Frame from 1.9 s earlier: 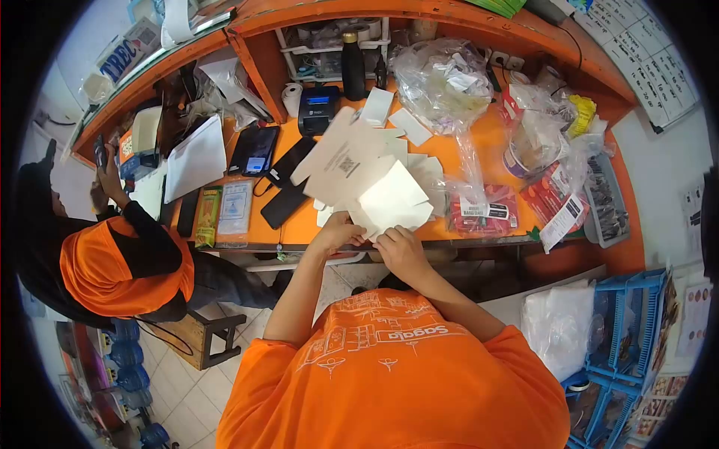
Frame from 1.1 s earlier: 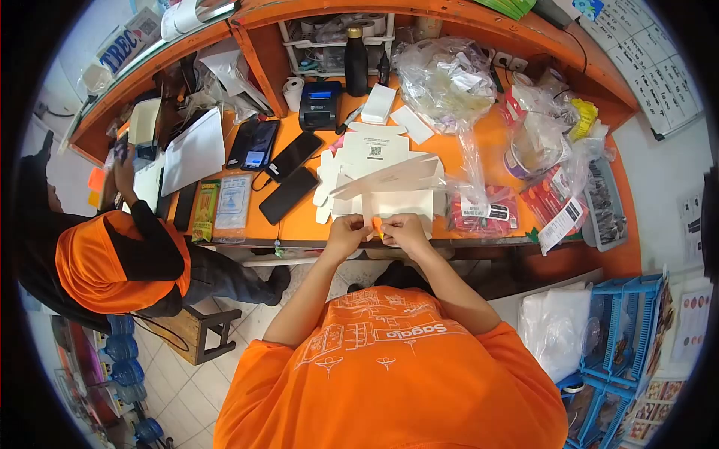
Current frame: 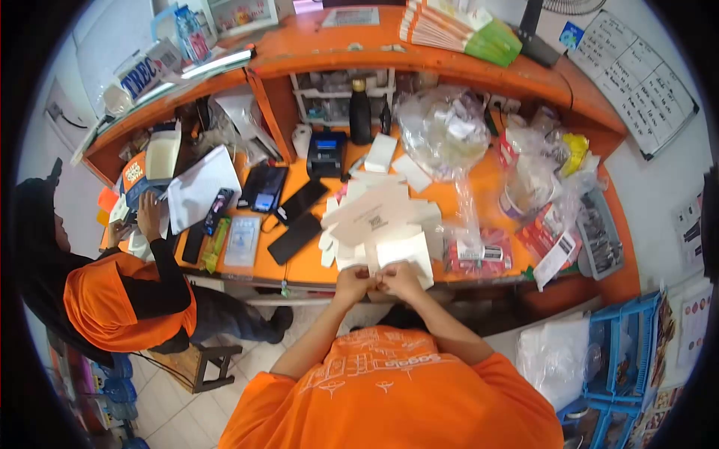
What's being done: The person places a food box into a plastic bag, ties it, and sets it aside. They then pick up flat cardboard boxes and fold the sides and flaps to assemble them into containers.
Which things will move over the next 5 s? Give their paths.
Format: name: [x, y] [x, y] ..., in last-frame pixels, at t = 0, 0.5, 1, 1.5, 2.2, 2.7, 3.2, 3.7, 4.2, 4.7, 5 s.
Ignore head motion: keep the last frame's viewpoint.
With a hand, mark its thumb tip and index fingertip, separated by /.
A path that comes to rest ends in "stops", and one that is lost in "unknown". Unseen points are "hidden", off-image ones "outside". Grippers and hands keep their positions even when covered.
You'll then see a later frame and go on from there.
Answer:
orange, green and yellow cardboard food box: [388, 238] [386, 260] [371, 233] [368, 253] [364, 258] [365, 257] [364, 256] [367, 256] [366, 252] stops
left hand: [381, 277]/[375, 274] [374, 277]/[370, 274] [345, 235]/[335, 232] [364, 243]/[365, 243] [382, 265]/[383, 268] [382, 268]/[383, 271] [380, 267]/[382, 270] [379, 269]/[380, 273] [378, 266]/[378, 268] [395, 304]/[382, 299] [379, 284]/[377, 284]
right hand: [378, 276]/[376, 276] [378, 283]/[374, 275] [405, 248]/[406, 234] [400, 253]/[400, 245] [394, 261]/[390, 263] [389, 269]/[385, 271] [386, 266]/[386, 269] [383, 269]/[385, 272] [391, 262]/[395, 267] [387, 263]/[394, 267] [384, 278]/[385, 280]

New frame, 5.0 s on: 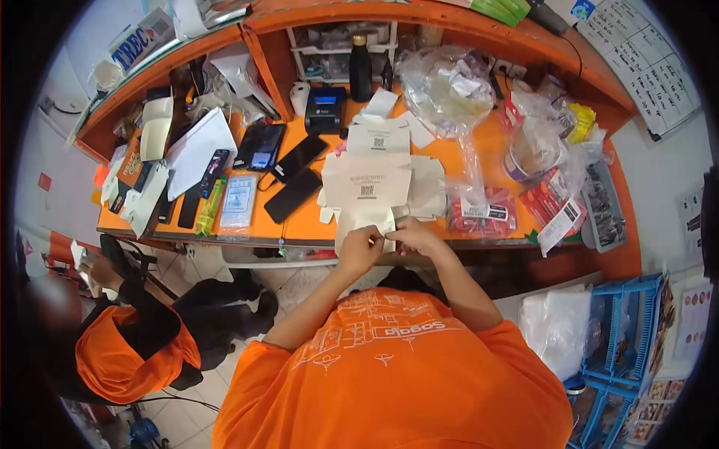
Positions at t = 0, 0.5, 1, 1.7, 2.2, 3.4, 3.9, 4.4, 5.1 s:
orange, green and yellow cardboard food box: [366, 202] [373, 194] [368, 200] [360, 197] [376, 205] [380, 266] [380, 274] [386, 236] [377, 238]
left hand: [380, 240]/[377, 241] [382, 236]/[380, 233] [378, 228]/[379, 230] [382, 229]/[380, 226] [377, 237]/[384, 225] [342, 207]/[353, 190] [361, 214]/[359, 213] [352, 194]/[356, 191] [340, 182]/[345, 190]
right hand: [385, 235]/[386, 238] [394, 227]/[393, 230] [390, 229]/[390, 233] [386, 226]/[386, 228] [386, 226]/[387, 225] [413, 208]/[401, 189] [398, 208]/[404, 215] [415, 188]/[416, 171] [413, 176]/[413, 185]

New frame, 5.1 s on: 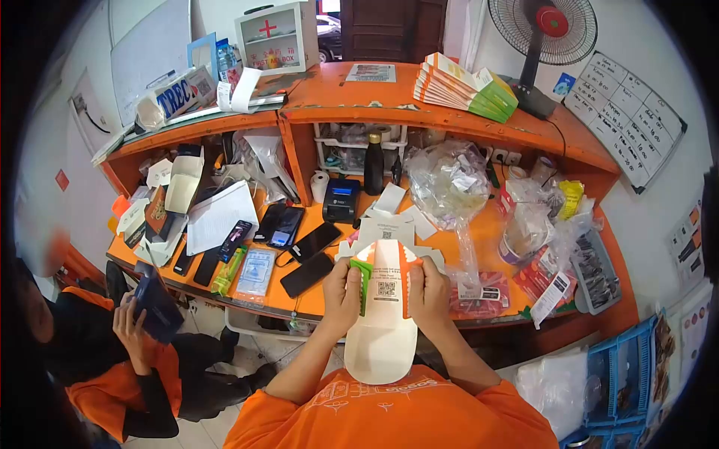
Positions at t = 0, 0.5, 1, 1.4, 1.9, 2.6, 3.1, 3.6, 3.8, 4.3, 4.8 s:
orange, green and yellow cardboard food box: [384, 312] [394, 309] [385, 311] [386, 310] [385, 312] [388, 314] [397, 318] [387, 324] [372, 323] [362, 304] [364, 311]
left hand: [357, 267]/[361, 273] [375, 284]/[364, 274] [372, 288]/[362, 278] [361, 285]/[361, 280] [362, 287]/[363, 285] [363, 290]/[363, 286] [371, 298]/[347, 270] [364, 307]/[366, 282] [347, 304]/[351, 282] [345, 270]/[337, 249] [375, 281]/[372, 275]
right hand: [415, 264]/[415, 271] [418, 262]/[417, 267] [387, 277]/[392, 271] [382, 275]/[379, 272] [375, 285]/[373, 281] [373, 287]/[367, 281] [374, 298]/[372, 293] [376, 300]/[374, 298] [365, 330]/[361, 306] [398, 280]/[396, 275] [400, 287]/[397, 286]

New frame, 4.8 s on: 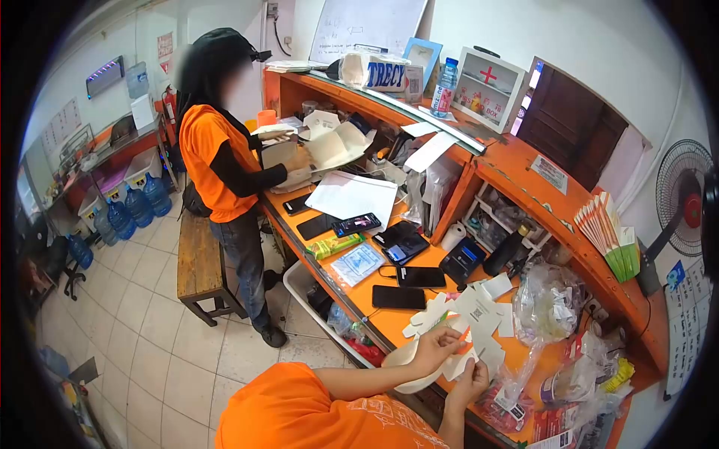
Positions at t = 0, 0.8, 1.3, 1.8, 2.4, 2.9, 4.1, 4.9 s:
orange, green and yellow cardboard food box: [433, 359] [439, 365] [446, 363] [451, 360] [487, 341] [490, 343] [457, 347] [534, 307]
left hand: [462, 344]/[462, 337] [462, 363]/[465, 352] [466, 363]/[478, 346] [465, 359]/[468, 341] [433, 370]/[452, 328] [434, 356]/[465, 312] [457, 353]/[474, 316] [513, 290]/[508, 278]
right hand: [472, 361]/[469, 358] [469, 358]/[468, 360] [476, 357]/[476, 356] [478, 357]/[486, 349] [521, 361]/[520, 360] [522, 364]/[526, 360] [477, 327]/[476, 322] [579, 339]/[572, 323]

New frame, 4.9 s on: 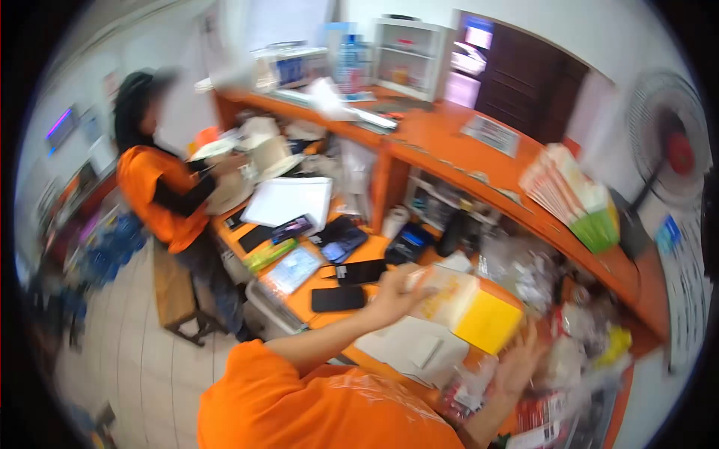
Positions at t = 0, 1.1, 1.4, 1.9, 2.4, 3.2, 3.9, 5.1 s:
orange, green and yellow cardboard food box: [464, 309] [587, 197] [575, 204] [571, 205] [587, 193] stops
flat printed cardboard box blank: [413, 348] [413, 348] [413, 348] [413, 348] [413, 348] [417, 333] [411, 327] [468, 323]
left hand: [433, 290]/[429, 274] [567, 174]/[560, 165] [566, 212]/[569, 201] [559, 209]/[563, 203] [411, 308]/[412, 299] [399, 341]/[403, 331] [386, 328]/[388, 316] [405, 336]/[432, 309]
right hand: [536, 339]/[530, 315] [614, 216]/[615, 203] [588, 198]/[589, 190] [583, 201]/[587, 192] [565, 219]/[576, 207] [403, 333]/[398, 338] [425, 329]/[422, 330] [451, 329]/[452, 323]

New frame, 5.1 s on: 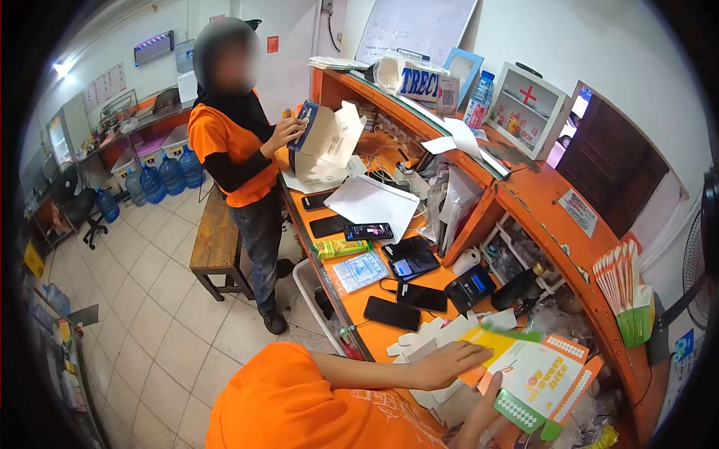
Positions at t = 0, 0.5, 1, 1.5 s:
flat printed cardboard box blank: [519, 373] [457, 379] [448, 384] [454, 382]
left hand: [456, 369]/[493, 352] [439, 358]/[436, 352] [429, 357]/[422, 359] [435, 358]/[427, 362]
right hand: [499, 375]/[498, 370] [459, 369]/[460, 366] [444, 371]/[442, 370] [442, 370]/[442, 370]

